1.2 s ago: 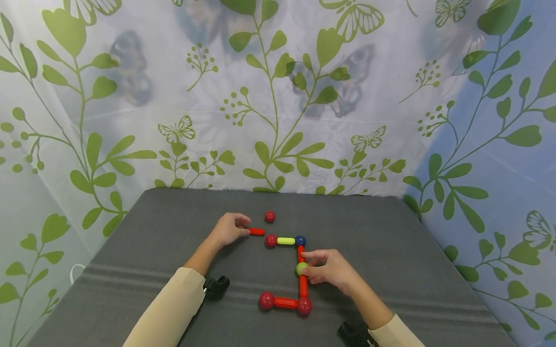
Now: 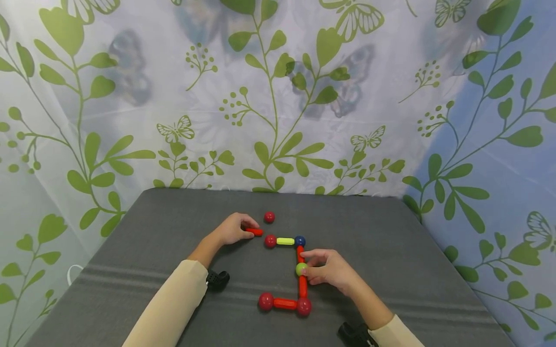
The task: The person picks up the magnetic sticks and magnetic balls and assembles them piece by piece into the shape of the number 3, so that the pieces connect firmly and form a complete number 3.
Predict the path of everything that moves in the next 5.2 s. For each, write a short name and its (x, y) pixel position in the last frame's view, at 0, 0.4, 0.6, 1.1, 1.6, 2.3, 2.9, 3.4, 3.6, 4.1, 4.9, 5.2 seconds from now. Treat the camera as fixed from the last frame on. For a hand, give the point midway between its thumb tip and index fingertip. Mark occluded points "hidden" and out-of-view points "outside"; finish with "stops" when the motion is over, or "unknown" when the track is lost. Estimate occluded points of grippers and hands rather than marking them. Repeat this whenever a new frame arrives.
short red magnetic stick: (255, 231) (252, 232) (252, 234) (258, 238) (268, 247) (280, 261) (285, 266) stops
left hand: (260, 233) (257, 235) (258, 237) (265, 241) (274, 250) (285, 264) (289, 269) (290, 270) (289, 271) (279, 249) (270, 217) (270, 215)

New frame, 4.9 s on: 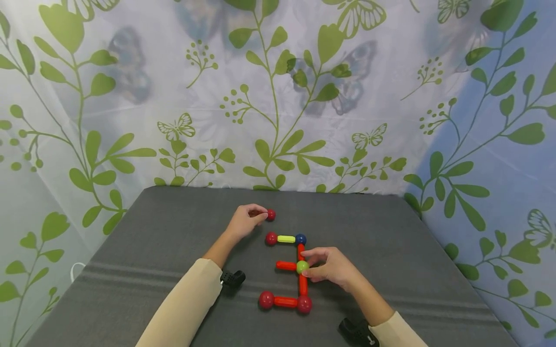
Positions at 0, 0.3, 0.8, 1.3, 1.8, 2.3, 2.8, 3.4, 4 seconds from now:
small red magnetic ball: (270, 215) (270, 215) (271, 215) (270, 216) (270, 216) (270, 233) (271, 249) (269, 260) (270, 263)
left hand: (271, 215) (271, 213) (276, 213) (276, 217) (275, 218) (274, 235) (275, 252) (274, 262) (275, 265)

